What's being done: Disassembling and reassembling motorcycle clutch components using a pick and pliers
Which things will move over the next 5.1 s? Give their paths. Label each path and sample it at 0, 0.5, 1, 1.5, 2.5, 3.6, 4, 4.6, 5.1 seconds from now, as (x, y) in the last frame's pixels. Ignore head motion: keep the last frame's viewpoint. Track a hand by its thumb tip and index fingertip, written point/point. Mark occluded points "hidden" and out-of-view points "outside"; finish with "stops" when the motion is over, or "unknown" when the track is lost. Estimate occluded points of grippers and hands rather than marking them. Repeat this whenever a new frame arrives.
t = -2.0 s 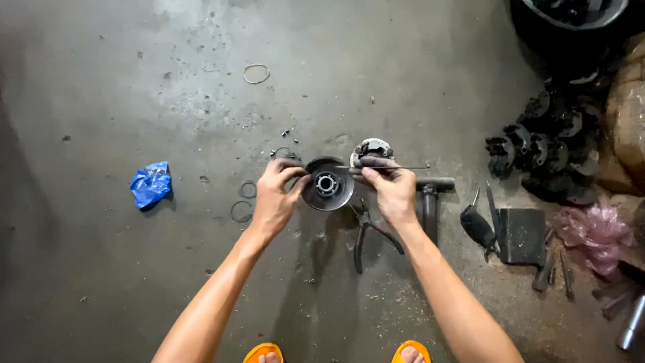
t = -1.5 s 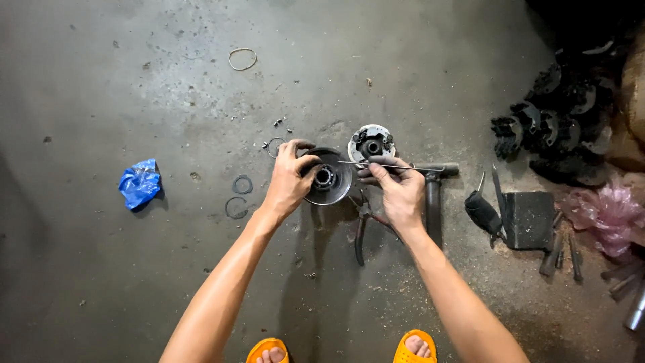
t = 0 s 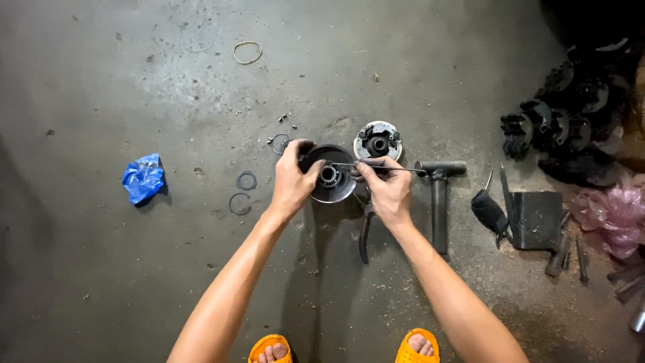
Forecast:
left hand: (323, 165)/(313, 144) (327, 167)/(323, 156) stops

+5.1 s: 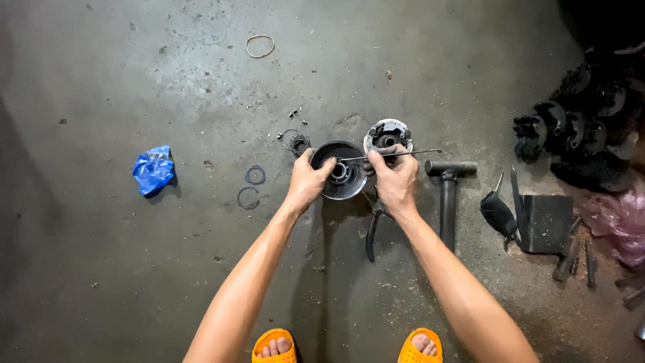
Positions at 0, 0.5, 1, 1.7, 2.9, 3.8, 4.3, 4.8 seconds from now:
thin hooked metal pick: (390, 154) (394, 156) (385, 159) (384, 159) (388, 155) (386, 153) (278, 160) (278, 170)
left hand: (336, 159)/(330, 157) (338, 160)/(330, 157) (319, 159)/(321, 142) (328, 164)/(320, 147) (331, 175)/(319, 177) (263, 216)/(263, 211) (259, 190)/(252, 180) (265, 189)/(254, 181)
right hand: (371, 153)/(374, 155) (379, 153)/(381, 155) (368, 157)/(372, 157) (367, 155)/(370, 157) (368, 156)/(372, 153) (375, 145)/(375, 154) (273, 182)/(272, 173) (272, 191)/(276, 186)

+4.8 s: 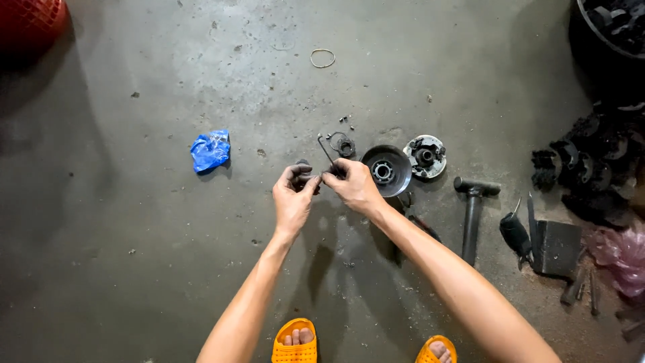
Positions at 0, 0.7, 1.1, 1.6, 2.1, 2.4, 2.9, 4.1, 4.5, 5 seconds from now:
thin hooked metal pick: (333, 162) (331, 164) (333, 166) (368, 156) (442, 148) (448, 153) (459, 149) (447, 165) (437, 169) (436, 168)
left hand: (319, 177)/(309, 169) (319, 176)/(312, 169) (321, 176)/(313, 170) (292, 189)/(297, 187) (300, 211)/(308, 202) (298, 209)/(301, 201) (298, 211)/(292, 208) (382, 165)/(384, 161) stops
right hand: (325, 180)/(328, 177) (329, 179)/(327, 170) (331, 178)/(332, 171) (357, 152)/(355, 158) (433, 149)/(422, 154) (453, 136)/(436, 147) (442, 145)/(443, 147) (425, 161)/(426, 160) (414, 166)/(418, 164) (413, 167)/(417, 166)

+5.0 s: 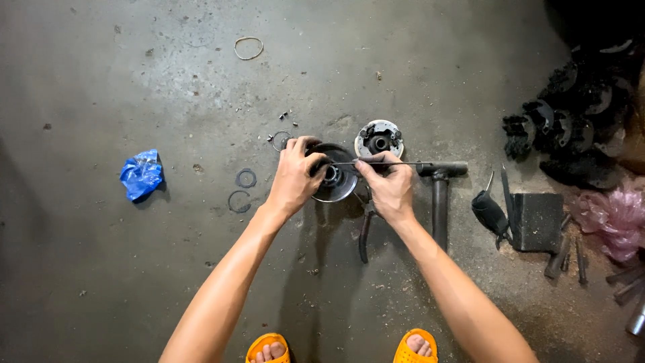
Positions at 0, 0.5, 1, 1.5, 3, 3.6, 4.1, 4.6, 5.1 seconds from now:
left hand: (327, 169)/(327, 163) (327, 169)/(327, 162) (326, 166)/(307, 146) (326, 168)/(321, 159) (325, 166)/(325, 161) (324, 169)/(324, 163) (325, 168)/(304, 137) (326, 167)/(321, 157) (327, 165)/(323, 152)

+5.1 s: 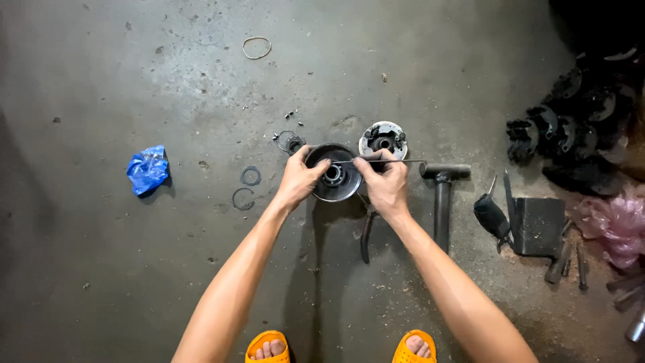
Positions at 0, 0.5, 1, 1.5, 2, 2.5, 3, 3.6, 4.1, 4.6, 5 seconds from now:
thin hooked metal pick: (379, 161) (378, 158) (381, 155) (376, 155) (375, 153) (374, 151) (379, 152) (379, 154) (372, 155) (300, 167) (301, 161)
left hand: (331, 164)/(328, 152) (326, 160)/(329, 155) (327, 160)/(329, 157) (328, 160)/(329, 158) (327, 160)/(328, 158) (327, 160)/(329, 159) (312, 178)/(309, 179) (247, 207)/(243, 202) (249, 200)/(248, 197) (282, 194)/(279, 187) (283, 188)/(275, 179)
right hand: (354, 161)/(360, 161) (354, 160)/(359, 159) (356, 157)/(361, 155) (353, 158)/(357, 156) (353, 157)/(357, 154) (353, 155)/(356, 152) (354, 156)/(358, 153) (358, 158)/(360, 155) (365, 145)/(354, 162) (287, 186)/(285, 183) (297, 176)/(295, 181)

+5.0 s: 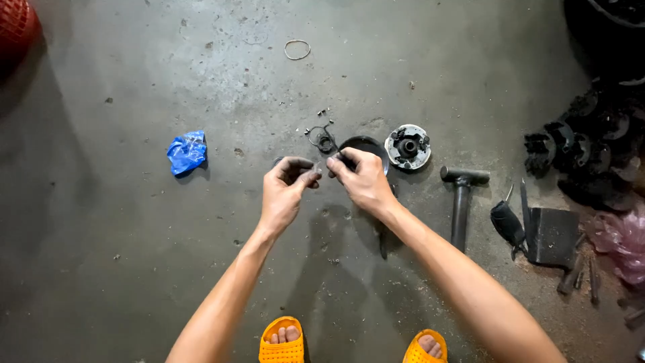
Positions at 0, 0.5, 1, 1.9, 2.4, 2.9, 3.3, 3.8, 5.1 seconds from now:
thin hooked metal pick: (338, 150) (336, 158) (336, 159) (337, 159) (336, 158) (351, 149) (357, 147) (376, 145) (425, 154)
left hand: (318, 174)/(312, 165) (322, 176)/(318, 167) (315, 169)/(317, 169) (312, 171)/(313, 170) (318, 173)/(318, 173) (295, 184)/(291, 180) (294, 178)/(299, 169) (360, 162)/(362, 154) (357, 157)/(357, 152)
right hand: (333, 164)/(330, 168) (327, 175)/(324, 171) (329, 173)/(329, 173) (326, 176)/(325, 168) (324, 178)/(326, 170) (341, 167)/(338, 159) (344, 167)/(346, 159) (365, 163)/(367, 156) (409, 149)/(409, 145)

